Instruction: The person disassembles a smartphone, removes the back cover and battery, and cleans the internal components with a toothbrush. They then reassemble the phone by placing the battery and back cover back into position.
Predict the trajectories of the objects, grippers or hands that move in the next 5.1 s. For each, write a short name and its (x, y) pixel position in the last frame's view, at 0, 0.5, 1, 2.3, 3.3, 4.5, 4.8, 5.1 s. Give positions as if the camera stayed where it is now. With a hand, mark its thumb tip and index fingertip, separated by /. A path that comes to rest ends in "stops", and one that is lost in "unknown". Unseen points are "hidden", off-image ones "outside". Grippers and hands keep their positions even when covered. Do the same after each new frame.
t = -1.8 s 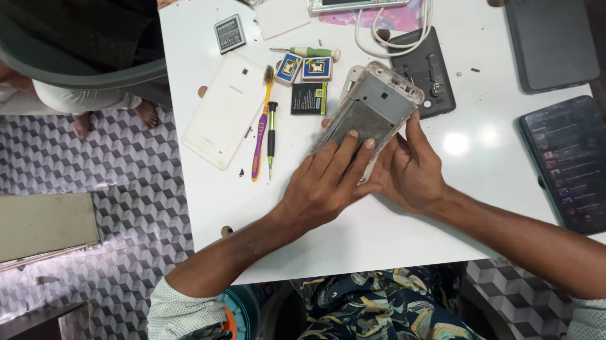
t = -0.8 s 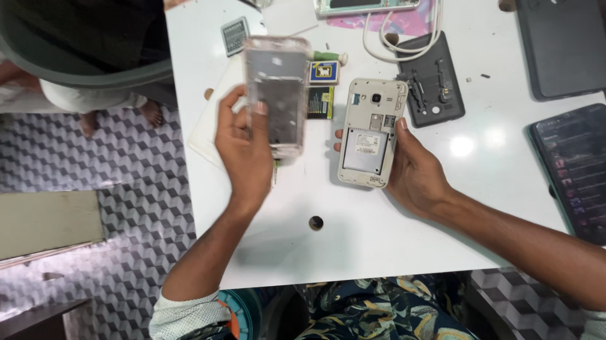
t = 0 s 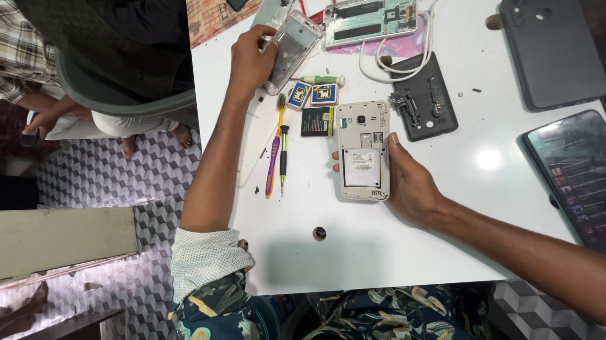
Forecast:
gray metal plate: (271, 13) (271, 10) (261, 6) (253, 3) (270, 31) stops
silver Nokia phone housing: (370, 21) (370, 21) (370, 21) (370, 21) (384, 14) (363, 40) (279, 91) (254, 123)
left hand: (274, 44)/(272, 35) (274, 28)/(253, 10) (249, 14)/(247, 8) (235, 12)/(234, 5) (361, 49)/(364, 10) (325, 63)/(333, 49) (278, 112)/(280, 97) (265, 134)/(267, 123)
right hand: (392, 134)/(349, 134) (395, 130)/(349, 132) (395, 132)/(348, 135) (388, 134)/(344, 137) (392, 132)/(344, 134) (397, 130)/(348, 133) (402, 131)/(353, 137) (410, 128)/(356, 135)

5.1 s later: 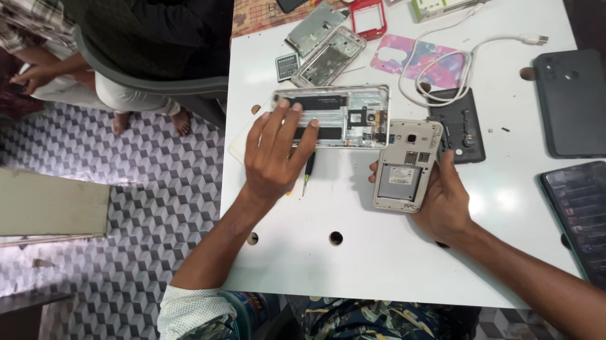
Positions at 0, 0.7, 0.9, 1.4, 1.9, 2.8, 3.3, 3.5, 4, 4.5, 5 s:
beige smartphone body: (407, 165) (406, 160) (413, 164) (413, 168) hidden hidden (391, 180) (389, 186) (387, 189) (433, 161) (380, 199)
silver Nokia phone housing: (330, 117) (335, 123) (379, 155) (387, 159) (390, 165) (385, 201) (350, 92) (357, 44) (394, 39) (394, 47) (394, 47)
left hand: (308, 131)/(313, 120) (314, 143)/(331, 130) (353, 168)/(361, 156) (368, 180)/(361, 150) (373, 184)/(366, 150) (378, 178)/(379, 161) (328, 111)/(332, 105) (352, 48)/(355, 29) (382, 56)/(393, 41) (323, 138)/(329, 122) (388, 248)/(369, 179)
right hand: (450, 149)/(389, 147) (449, 149)/(392, 141) (446, 152)/(395, 141) (429, 154)/(387, 148) (401, 168)/(388, 151) unknown

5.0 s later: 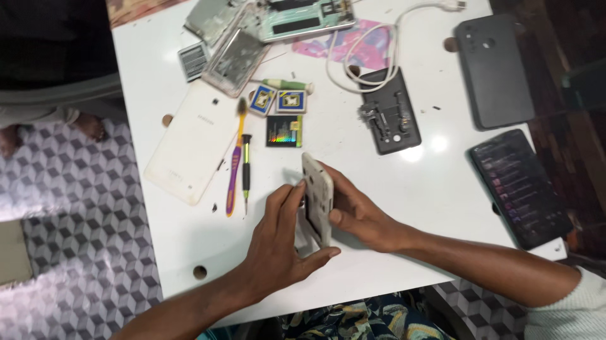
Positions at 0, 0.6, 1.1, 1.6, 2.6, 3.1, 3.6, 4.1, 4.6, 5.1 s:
beige smartphone body: (317, 201) (322, 185) (334, 176) (339, 174) (325, 168) (325, 163) (325, 170) (318, 171) (313, 180) (307, 175)
left hand: (335, 251)/(300, 184) (334, 245)/(304, 186) (329, 233)/(320, 198) (326, 231)/(320, 198) (295, 222)/(304, 203) (316, 226)/(302, 192) (320, 229)/(295, 188) outside outside outside
right hand: (335, 212)/(318, 166) (348, 189)/(316, 176) (359, 172)/(326, 170) (365, 169)/(331, 162) (340, 177)/(321, 154) (333, 181)/(320, 164) (332, 185)/(315, 172) (331, 190)/(314, 173) (328, 195)/(309, 185) (323, 191)/(305, 174)

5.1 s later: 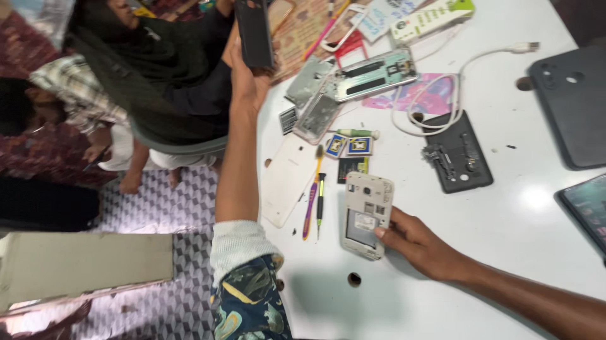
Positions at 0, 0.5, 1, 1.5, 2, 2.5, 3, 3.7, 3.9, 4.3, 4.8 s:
beige smartphone body: (366, 215) (367, 211) (382, 213) (380, 213) (380, 213) (381, 219) (387, 233) (396, 243) (397, 244) (396, 237) (392, 231)
black phone back cover: (254, 30) (309, 160) (385, 214) (386, 219) (388, 218) (389, 226) (396, 240) (401, 254) (399, 256) (403, 245) (399, 238)
left hand: (238, 42)/(265, 39) (292, 191)/(301, 168) (377, 250)/(351, 209) (383, 257)/(351, 214) (383, 253)/(354, 213) (359, 232)/(354, 209) (366, 250)/(363, 232) (370, 260)/(366, 247) (373, 260)/(369, 247) (379, 267)/(382, 240) (373, 264)/(379, 233)
right hand: (379, 232)/(365, 215) (393, 220)/(368, 208) (402, 220)/(375, 210) (394, 224)/(380, 215) (393, 227)/(379, 216) (395, 227)/(381, 216) (411, 225)/(393, 221) (417, 250)/(397, 235) (412, 245)/(393, 234) (418, 214)/(397, 209) (423, 202)/(397, 190)

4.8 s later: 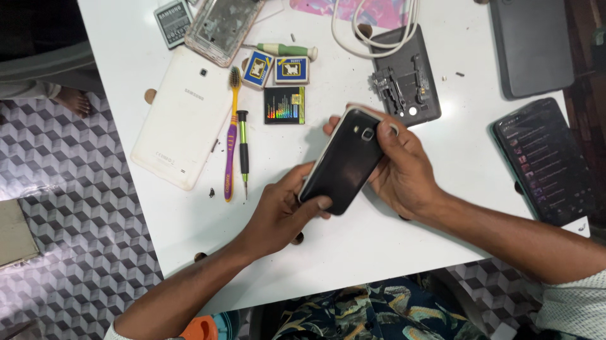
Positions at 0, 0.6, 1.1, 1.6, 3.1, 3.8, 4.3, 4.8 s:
beige smartphone body: (345, 161) (331, 138) (331, 140) (339, 146) (345, 171) (323, 156) (316, 153) (324, 150)
black phone back cover: (346, 162) (331, 139) (332, 142) (340, 148) (347, 174) (324, 159) (316, 155) (324, 152)
left hand: (326, 201)/(326, 163) (315, 186)/(306, 149) (318, 187)/(308, 156) (320, 191)/(311, 160) (321, 189)/(320, 165) (303, 179)/(300, 161) (324, 189)/(300, 156) (313, 177)/(307, 153)
right hand: (385, 122)/(348, 107) (334, 177)/(334, 124) (344, 164)/(334, 127) (369, 136)/(347, 128) (352, 159)/(340, 146) (352, 159)/(342, 125) (350, 154)/(340, 138) (349, 163)/(333, 126)

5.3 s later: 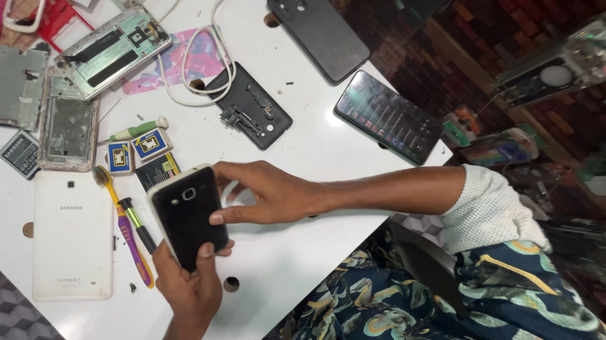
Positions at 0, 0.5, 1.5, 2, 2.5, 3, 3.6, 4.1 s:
beige smartphone body: (190, 218) (173, 219) (169, 220) (165, 225) (178, 221) (174, 220) (171, 217) (168, 216)
black phone back cover: (191, 220) (174, 221) (170, 222) (167, 226) (181, 222) (176, 221) (173, 218) (170, 217)
left hand: (205, 243)/(184, 228) (187, 246)/(164, 230) (182, 247)/(162, 232) (180, 250)/(159, 234) (183, 252)/(160, 234) (183, 247)/(160, 230) (184, 241)/(159, 228) (181, 241)/(157, 229)
right hand: (215, 219)/(197, 184) (408, 138)/(416, 81) (366, 112)/(370, 37) (387, 114)/(367, 49) (399, 128)/(365, 53) (385, 113)/(377, 42) (394, 117)/(375, 48) (403, 126)/(375, 52)

